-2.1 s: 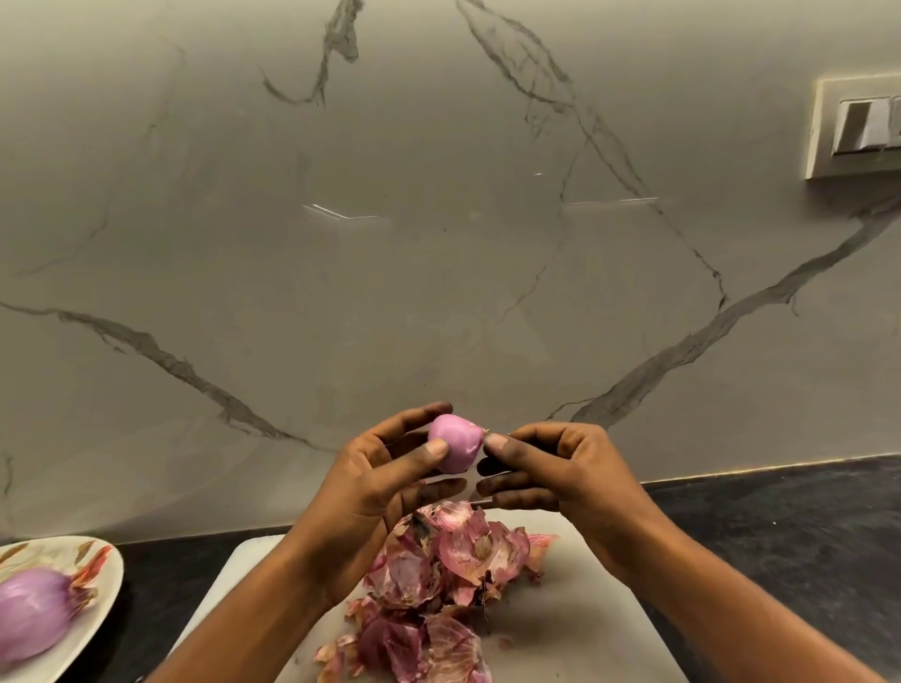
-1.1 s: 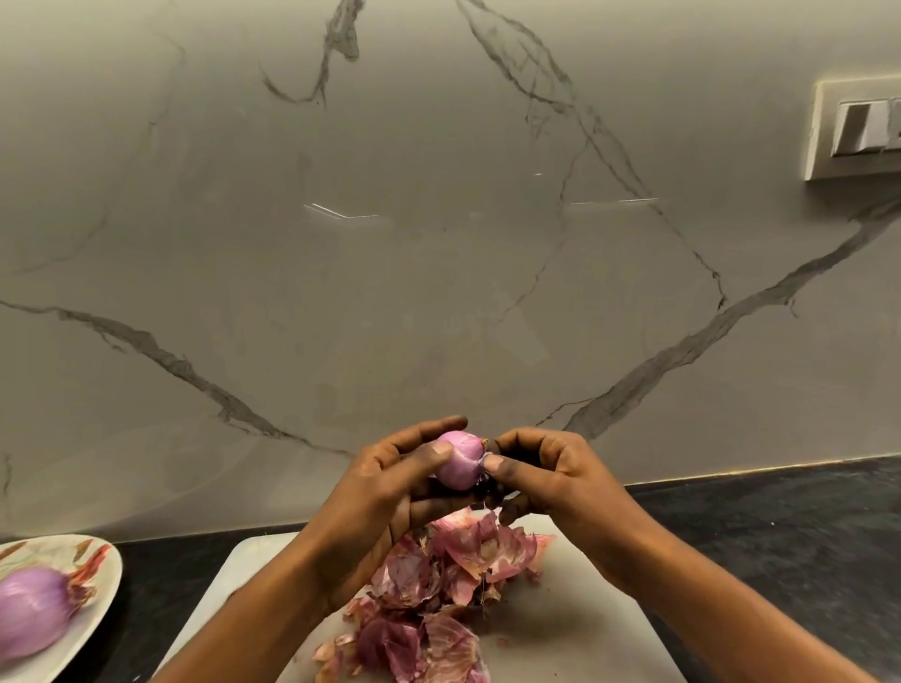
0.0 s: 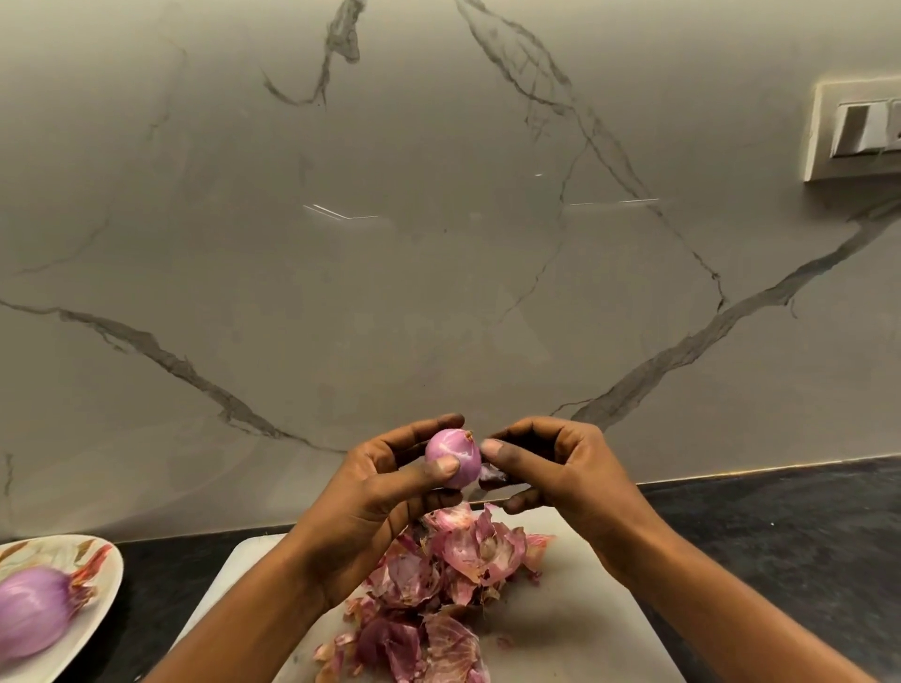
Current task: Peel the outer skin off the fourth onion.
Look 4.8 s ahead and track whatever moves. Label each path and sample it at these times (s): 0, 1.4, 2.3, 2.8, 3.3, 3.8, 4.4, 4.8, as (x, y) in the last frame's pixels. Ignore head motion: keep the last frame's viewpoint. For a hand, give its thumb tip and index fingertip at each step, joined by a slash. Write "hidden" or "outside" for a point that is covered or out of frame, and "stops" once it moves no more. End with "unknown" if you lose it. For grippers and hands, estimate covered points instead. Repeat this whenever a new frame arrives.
small peeled purple onion: (453, 458) (460, 446) (471, 463) (475, 470) (461, 453) (461, 466) (471, 477) (475, 473)
left hand: (463, 468)/(461, 425) (429, 428)/(460, 446) (476, 505)/(467, 436) (479, 519)/(470, 446) (463, 479)/(459, 424) (469, 484)/(469, 432) (474, 498)/(475, 439) (475, 497)/(479, 439)
right hand: (489, 451)/(484, 448) (487, 455)/(472, 427) (492, 463)/(478, 437) (489, 478)/(474, 441) (510, 454)/(496, 435) (492, 462)/(477, 440) (498, 460)/(484, 449) (507, 450)/(495, 446)

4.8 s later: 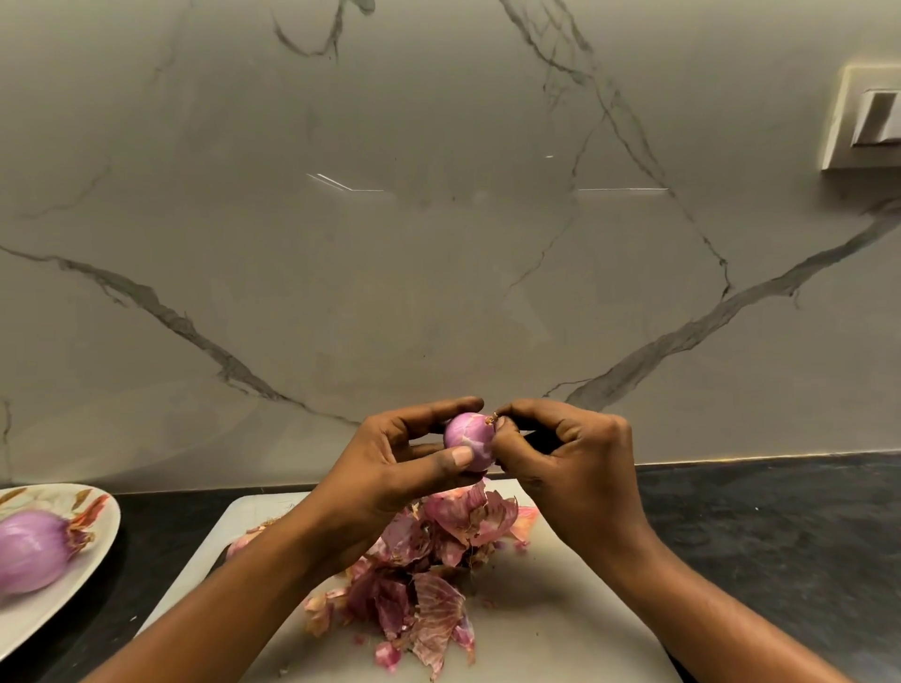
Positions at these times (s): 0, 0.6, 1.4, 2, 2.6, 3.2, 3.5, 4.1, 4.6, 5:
small peeled purple onion: (470, 441) (462, 424) (460, 424) (452, 422) (462, 434) (455, 419) (451, 415) (445, 402) (459, 427) (467, 437)
left hand: (470, 464)/(476, 409) (456, 434)/(471, 390) (456, 452)/(457, 395) (454, 464)/(452, 392) (468, 474)/(463, 405) (459, 462)/(450, 394) (459, 456)/(443, 392) (439, 429)/(440, 378) (453, 449)/(461, 394) (466, 467)/(467, 404)
right hand: (503, 421)/(492, 416) (486, 426)/(481, 394) (524, 390)/(513, 395) (482, 429)/(474, 411) (476, 449)/(472, 415) (503, 429)/(472, 408) (484, 428)/(482, 415) (506, 410)/(502, 413) (477, 431)/(472, 412) (483, 443)/(471, 425)

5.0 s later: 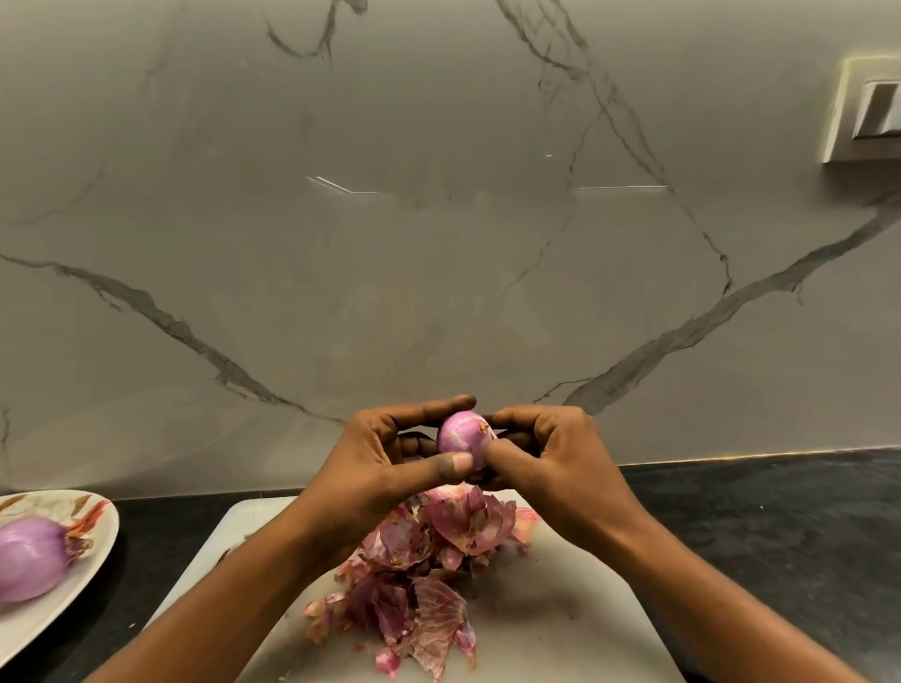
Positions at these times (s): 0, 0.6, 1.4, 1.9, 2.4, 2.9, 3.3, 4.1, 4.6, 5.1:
small peeled purple onion: (466, 439) (451, 421) (463, 440) (452, 421) (453, 430) (460, 444) (455, 423) (450, 422) (450, 436) (457, 445)
left hand: (465, 469)/(466, 406) (439, 429)/(453, 397) (463, 461)/(463, 406) (439, 425)/(456, 398) (453, 440)/(456, 410) (466, 461)/(465, 413) (449, 430)/(458, 399) (448, 422)/(461, 399) (465, 463)/(460, 405) (474, 478)/(463, 414)
right hand: (483, 445)/(471, 426) (493, 424)/(477, 422) (475, 447)/(473, 416) (501, 435)/(479, 419) (478, 431)/(468, 420) (481, 447)/(468, 436) (502, 437)/(482, 424) (480, 443)/(467, 428) (483, 432)/(463, 421) (485, 441)/(469, 418)

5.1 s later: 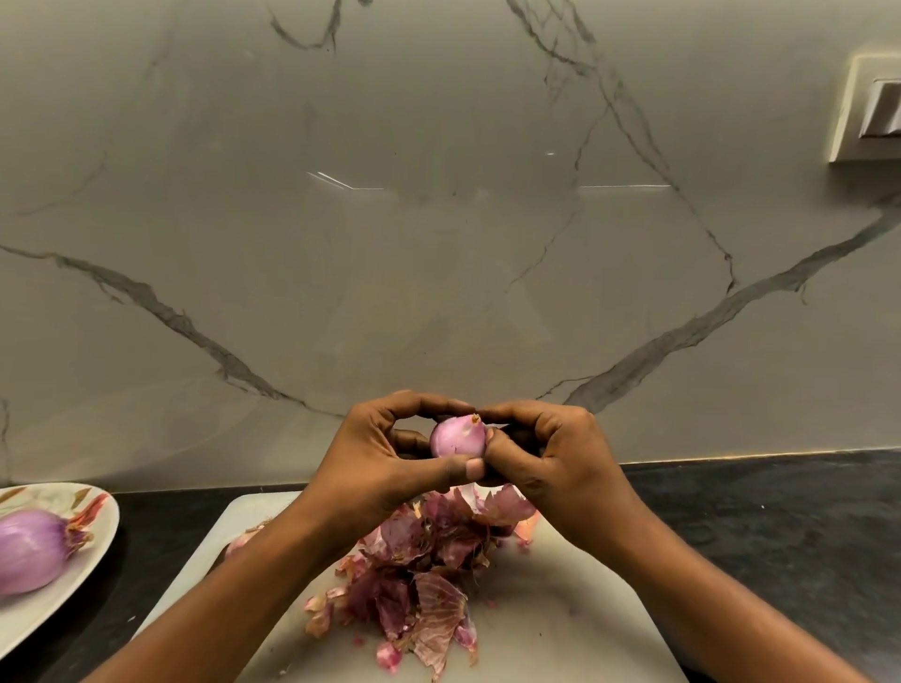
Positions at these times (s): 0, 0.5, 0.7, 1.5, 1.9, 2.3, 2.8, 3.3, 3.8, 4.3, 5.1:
small peeled purple onion: (459, 441) (448, 405) (440, 403) (452, 427) (457, 421) (448, 406) (457, 427) (453, 433) (458, 414) (441, 412) (448, 416)
left hand: (476, 475)/(466, 410) (433, 405)/(444, 386) (423, 407)/(443, 386) (466, 461)/(461, 397) (463, 453)/(460, 393) (438, 401)/(458, 401) (447, 436)/(467, 401) (464, 455)/(461, 401) (444, 416)/(458, 390) (432, 407)/(445, 396) (441, 403)/(448, 402)
right hand: (487, 438)/(472, 414) (501, 432)/(486, 409) (501, 430)/(484, 414) (484, 424)/(465, 427) (488, 435)/(478, 412) (505, 429)/(486, 413) (481, 422)/(469, 412) (481, 426)/(464, 408) (499, 430)/(488, 405) (507, 421)/(490, 411) (480, 442)/(474, 421)

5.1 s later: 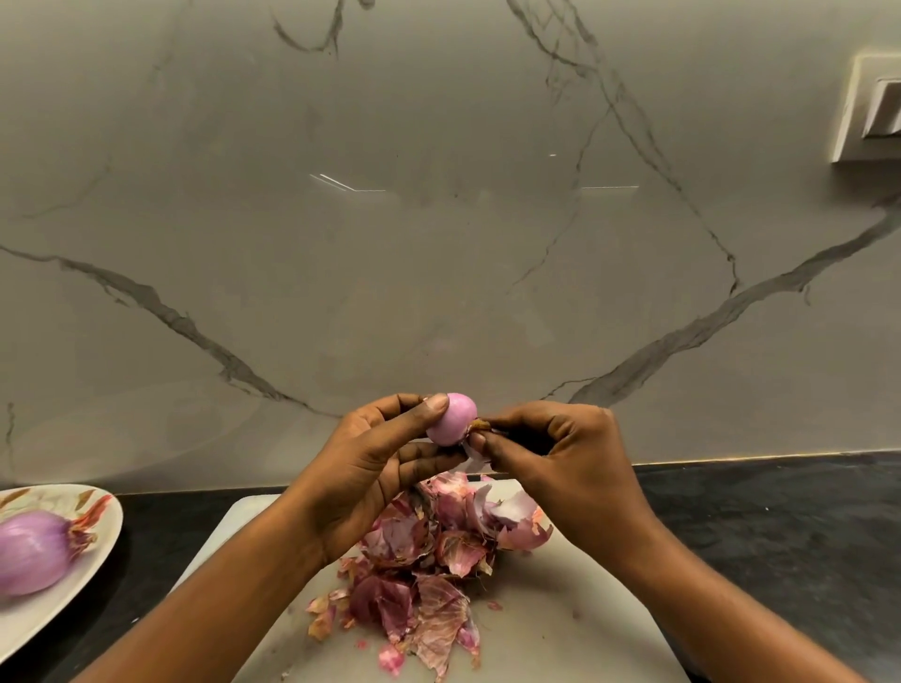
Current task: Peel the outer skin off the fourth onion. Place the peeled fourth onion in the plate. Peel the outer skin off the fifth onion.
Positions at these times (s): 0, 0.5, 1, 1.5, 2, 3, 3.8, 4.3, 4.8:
small peeled purple onion: (450, 418) (429, 389) (442, 391) (187, 469) outside outside outside hidden hidden
small onion with papery pink-orange skin: hidden hidden hidden (255, 564) (255, 564) (255, 564) (416, 454) (444, 436) (426, 413)
left hand: (443, 405)/(450, 404) (412, 381)/(430, 373) (451, 403)/(437, 354) (216, 482)/(210, 412) outside (186, 529)/(188, 475) (444, 438)/(435, 427) (440, 437)/(453, 419) (397, 397)/(423, 397)
right hand: (482, 444)/(476, 422) (471, 457)/(466, 446) (478, 460)/(467, 426) (460, 501)/(435, 457) (459, 503)/(440, 463) (463, 510)/(443, 477) (447, 478)/(444, 409) (453, 466)/(451, 410) (448, 430)/(439, 384)

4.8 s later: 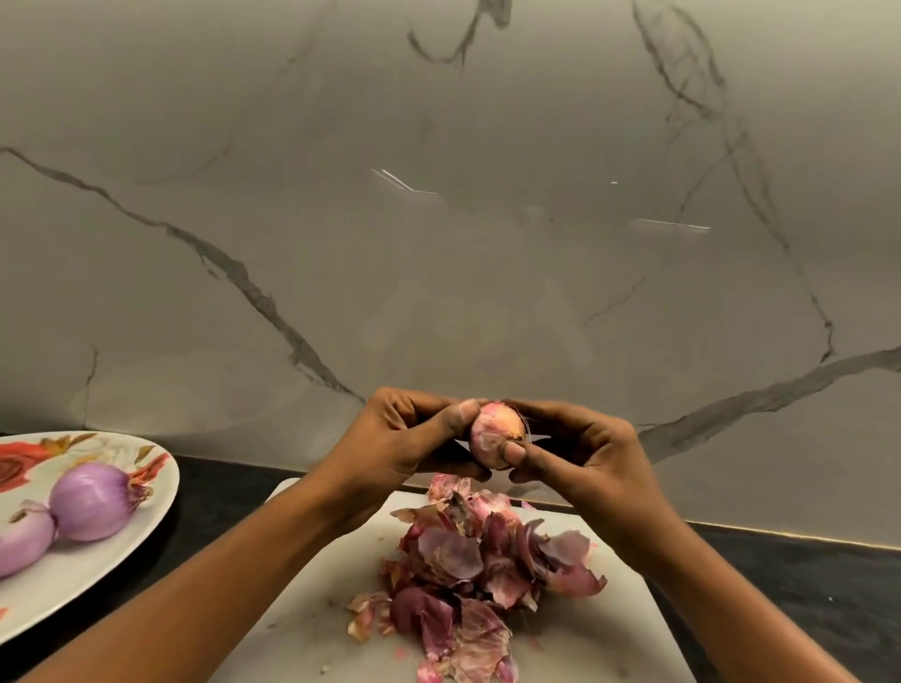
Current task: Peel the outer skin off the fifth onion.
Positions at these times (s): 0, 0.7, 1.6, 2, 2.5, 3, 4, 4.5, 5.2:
small onion with papery pink-orange skin: (497, 434) (500, 448) (495, 440) (482, 438) (457, 420) (489, 455) (502, 453) (477, 433) (486, 446)
left hand: (469, 413)/(491, 416) (489, 448)/(504, 423) (481, 431)/(493, 413) (472, 413)/(487, 426) (448, 394)/(467, 414) (483, 435)/(498, 431) (485, 435)/(507, 429) (461, 415)/(494, 409) (478, 433)/(493, 424)
right hand: (516, 455)/(509, 406) (514, 465)/(511, 420) (532, 440)/(518, 418) (515, 469)/(509, 443) (505, 493)/(495, 473) (519, 467)/(511, 429) (537, 448)/(528, 430) (557, 434)/(557, 422) (517, 465)/(514, 430)

